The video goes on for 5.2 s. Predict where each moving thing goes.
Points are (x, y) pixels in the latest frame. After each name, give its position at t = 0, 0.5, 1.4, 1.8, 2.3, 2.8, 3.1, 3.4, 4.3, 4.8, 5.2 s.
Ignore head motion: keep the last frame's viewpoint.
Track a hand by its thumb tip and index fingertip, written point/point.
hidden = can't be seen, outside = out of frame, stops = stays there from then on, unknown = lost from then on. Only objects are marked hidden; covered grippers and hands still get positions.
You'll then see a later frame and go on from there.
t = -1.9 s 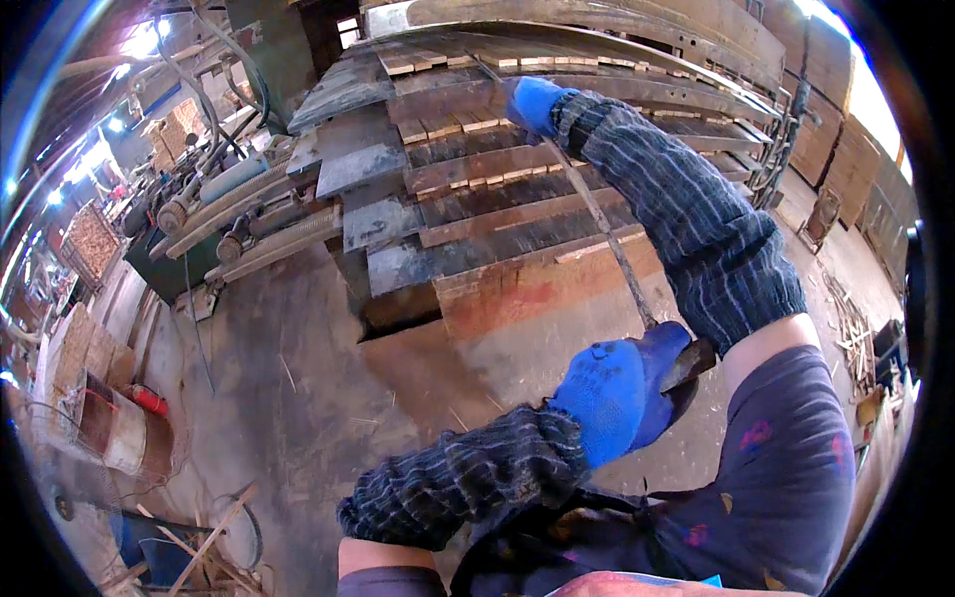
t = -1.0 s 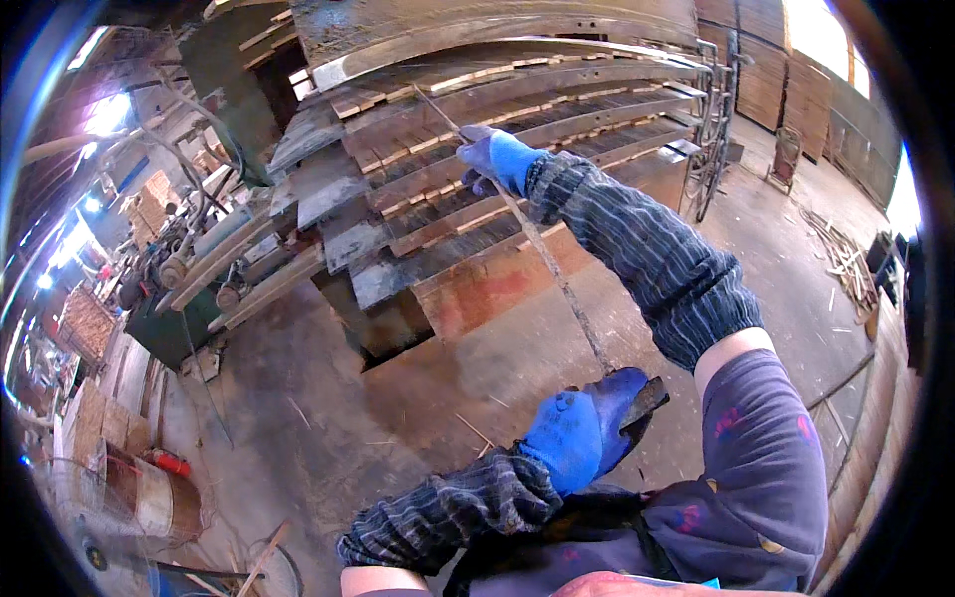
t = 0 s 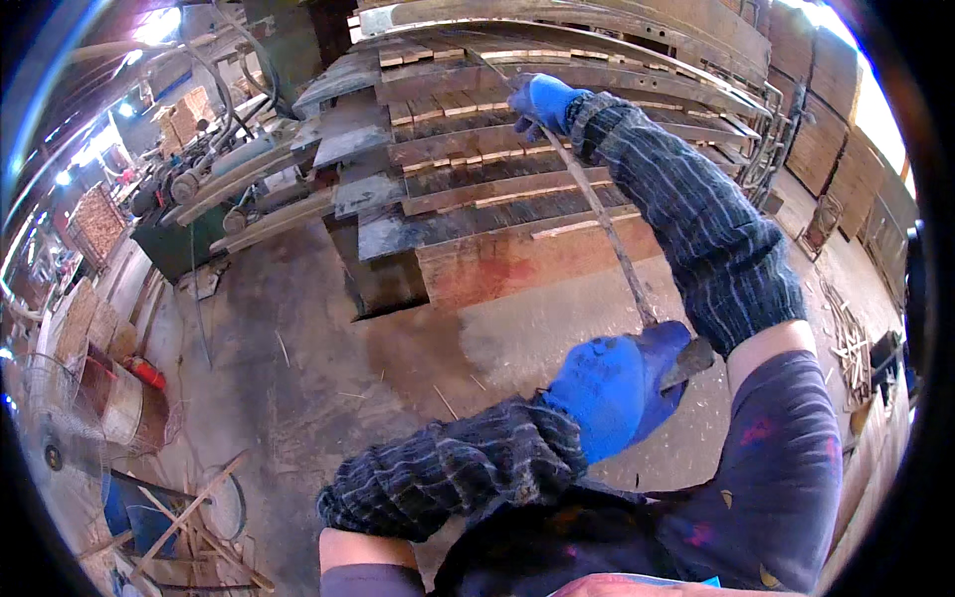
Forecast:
long metal hook rod with T-handle: (585, 188) (527, 165) (567, 206) (530, 168) (524, 174) (569, 244) (552, 211) (523, 192) (582, 291) (489, 377) (480, 361)
large pale glued-strip wood panel: hidden hidden hidden hidden hidden hidden (567, 225) (567, 225) (567, 225) (567, 225) (623, 366)
left hand: (680, 378)/(679, 340) (610, 310)/(608, 282) (649, 407)/(643, 373) (619, 352)/(614, 317) (620, 348)/(613, 317) (638, 467)/(649, 430) (635, 431)/(639, 390) (608, 377)/(597, 345) (499, 502)/(530, 467) (361, 454)/(374, 444) (321, 410)/(337, 402)
right hand: (505, 95)/(505, 108) (484, 122)/(488, 114) (500, 130)/(504, 132) (468, 101)/(465, 100) (476, 120)/(481, 113) (501, 139)/(495, 123) (482, 112)/(479, 106) (470, 108)/(471, 108) (610, 167)/(608, 156) (494, 397)/(491, 384) (529, 445)/(521, 436)

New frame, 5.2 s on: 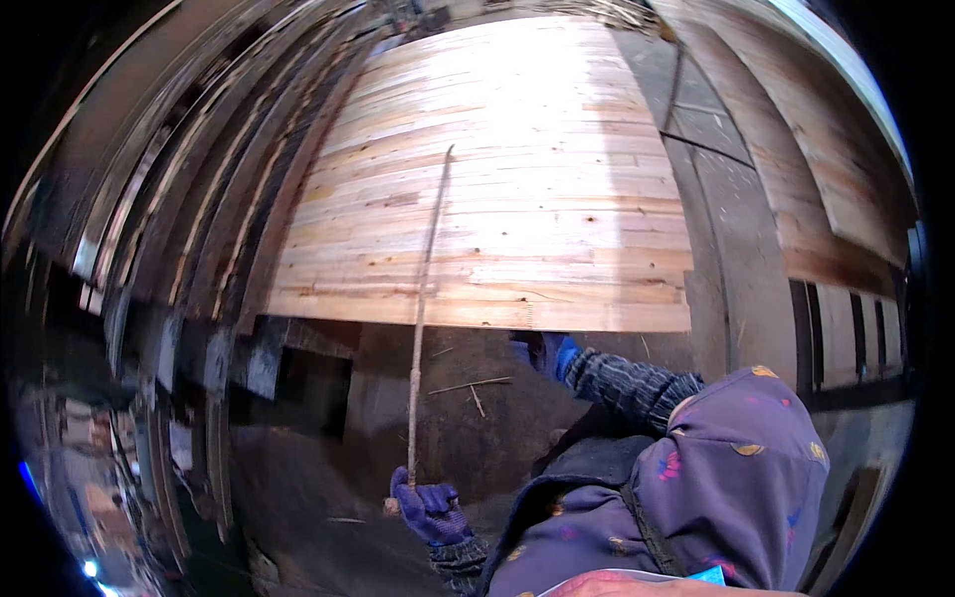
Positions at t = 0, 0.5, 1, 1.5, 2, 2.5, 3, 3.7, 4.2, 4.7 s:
long metal hook rod with T-handle: (419, 321) (373, 275) (376, 271) (395, 345) (312, 413) (312, 440) (343, 458) (363, 456) (347, 498) (360, 504)
large pale glued-strip wood panel: (477, 187) (490, 187) (463, 197) (546, 193) (421, 197) (428, 201) (493, 216) (585, 200) (598, 263) (619, 260)
left hand: (399, 490)/(400, 471) (314, 410)/(324, 391) (311, 390)/(320, 373) (400, 480)/(402, 465) (352, 542)/(353, 534) (361, 563)/(359, 552) (391, 561)/(387, 548) (409, 552)/(405, 538) outside/(404, 592) outside
right hand: (530, 318)/(520, 323) (539, 299)/(523, 295) (617, 300)/(613, 296) (658, 356)/(648, 351) (373, 331)/(350, 316) (438, 322)/(415, 304) (593, 336)/(559, 317) (799, 331)/(794, 308) (624, 353)/(605, 313) (454, 346)/(470, 334)

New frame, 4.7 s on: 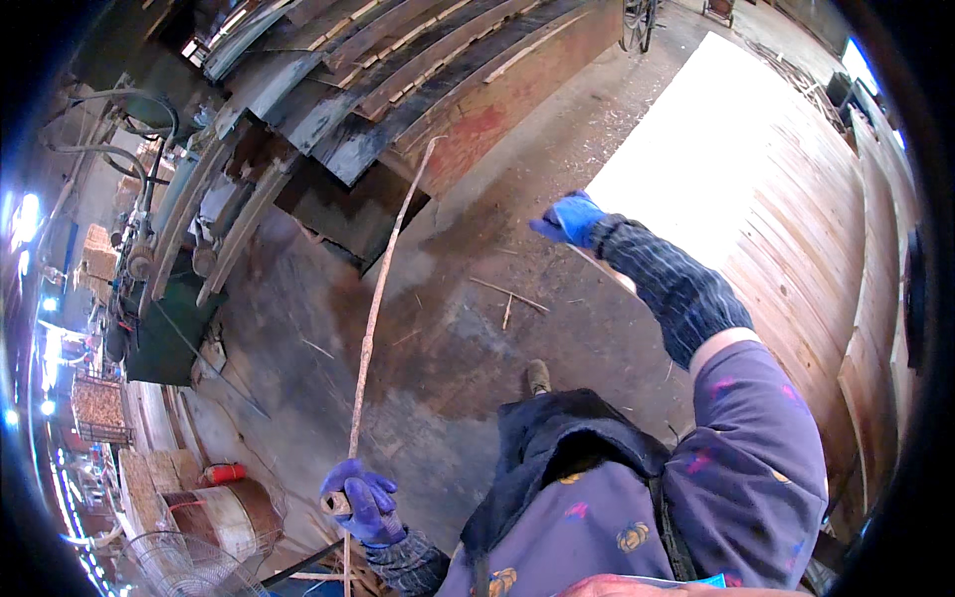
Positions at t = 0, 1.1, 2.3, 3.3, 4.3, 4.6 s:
long metal hook rod with T-handle: (373, 313) (557, 262) (493, 106) (540, 71) (595, 27) (603, 20)
large pale glued-strip wood panel: (761, 224) (837, 303) (859, 345) stops
left hand: (351, 482)/(350, 465) (474, 416)/(476, 401) (478, 173)/(469, 164) (555, 148)/(540, 155) (632, 57)/(621, 65) (647, 51)/(629, 55)
right hand: (538, 226)/(555, 227) (744, 409)/(755, 416) (498, 81)/(488, 86) (534, 68)/(526, 71) (581, 15)/(572, 19) (585, 4)/(579, 9)

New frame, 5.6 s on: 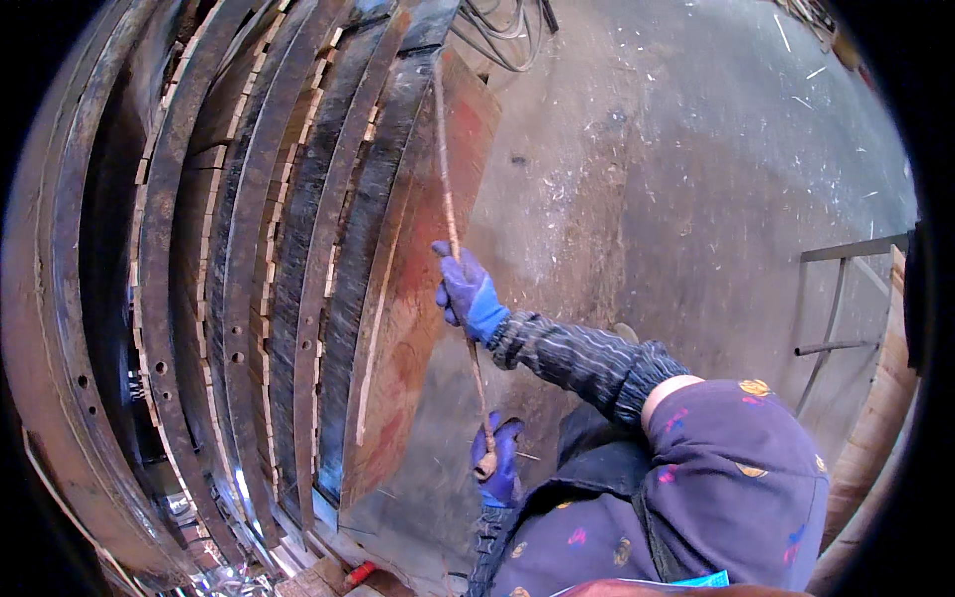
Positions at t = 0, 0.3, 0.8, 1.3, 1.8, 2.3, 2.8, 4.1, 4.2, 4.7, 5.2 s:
long metal hook rod with T-handle: (458, 269) (399, 241) (373, 257) (386, 249) (304, 182) outside outside (212, 370) (199, 420) (181, 325) (243, 521)
left hand: (507, 432)/(508, 421) (485, 401)/(470, 379) (445, 383)/(441, 358) (438, 438)/(415, 401) (399, 387)/(379, 339) (546, 22)/(473, 13) outside outside outside outside/(255, 555) outside
right hand: (443, 256)/(434, 249) (372, 196)/(366, 197) (335, 193)/(337, 197) (360, 174)/(358, 152) (279, 85)/(282, 93) outside/(325, 1) outside (157, 242)/(165, 276) (133, 284)/(145, 302) (128, 245)/(132, 251) (150, 432)/(157, 424)

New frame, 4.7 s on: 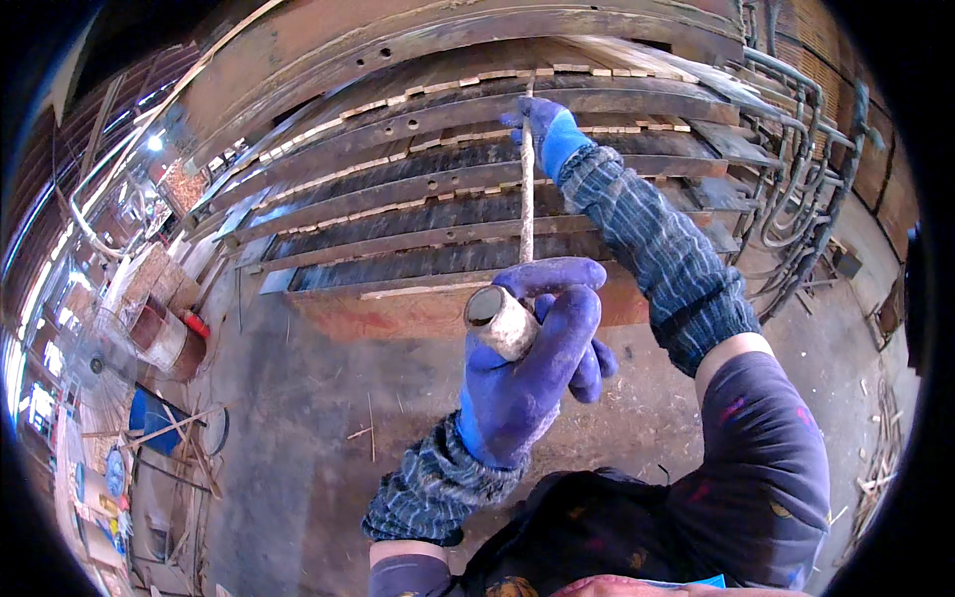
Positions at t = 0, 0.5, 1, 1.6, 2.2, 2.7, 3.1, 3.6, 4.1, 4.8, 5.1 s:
long metal hook rod with T-handle: (528, 179) (398, 225) (312, 222) (212, 248) (209, 268) (206, 284) (198, 303) (157, 316) (169, 293) (193, 283) (194, 299)
left hand: (569, 300)/(580, 271) (441, 394)/(438, 346) (287, 380)/(293, 341) (202, 369)/(199, 343) (196, 389)/(197, 364) (186, 403)/(193, 382) (177, 424)/(181, 406) (137, 426)/(147, 408) (143, 395)/(146, 387) (177, 400)/(179, 388) (180, 420)/(182, 409)
right hand: (518, 94)/(510, 95) (391, 131)/(391, 132) (349, 137)/(347, 141) (239, 183)/(239, 187) (234, 190)/(234, 192) (234, 194)/(237, 192) (225, 207)/(228, 207) (189, 235)/(204, 225) (198, 222)/(220, 203) (216, 214)/(234, 194) (213, 229)/(230, 210)

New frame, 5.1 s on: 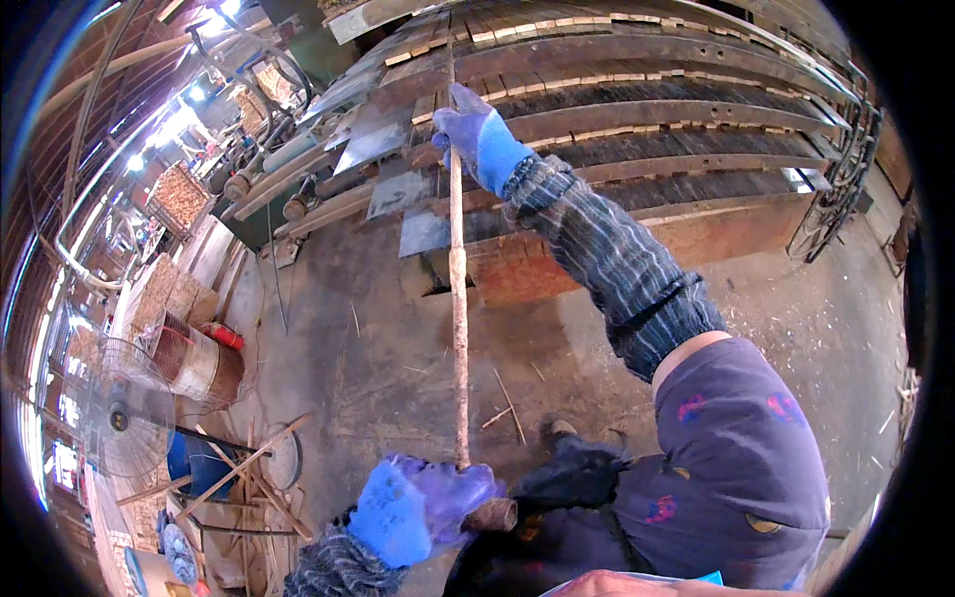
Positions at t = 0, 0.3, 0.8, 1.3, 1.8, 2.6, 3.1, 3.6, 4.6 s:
long metal hook rod with T-handle: (457, 231) (448, 193) (461, 237) (458, 272) (402, 318) (425, 257) (442, 264) (432, 243) (410, 260)
left hand: (488, 511)/(486, 486) (490, 487)/(488, 457) (486, 517)/(488, 485) (485, 547)/(485, 521) (465, 573)/(474, 552) (457, 572)/(474, 561) outside/(505, 592) (483, 563)/(489, 546) (474, 595)/(481, 581)
right hand: (429, 114)/(441, 94) (420, 85)/(426, 74) (429, 112)/(443, 86) (426, 133)/(438, 102) (385, 160)/(413, 120) (424, 108)/(448, 88) (438, 110)/(459, 87) (429, 104)/(449, 82) (408, 107)/(432, 91)

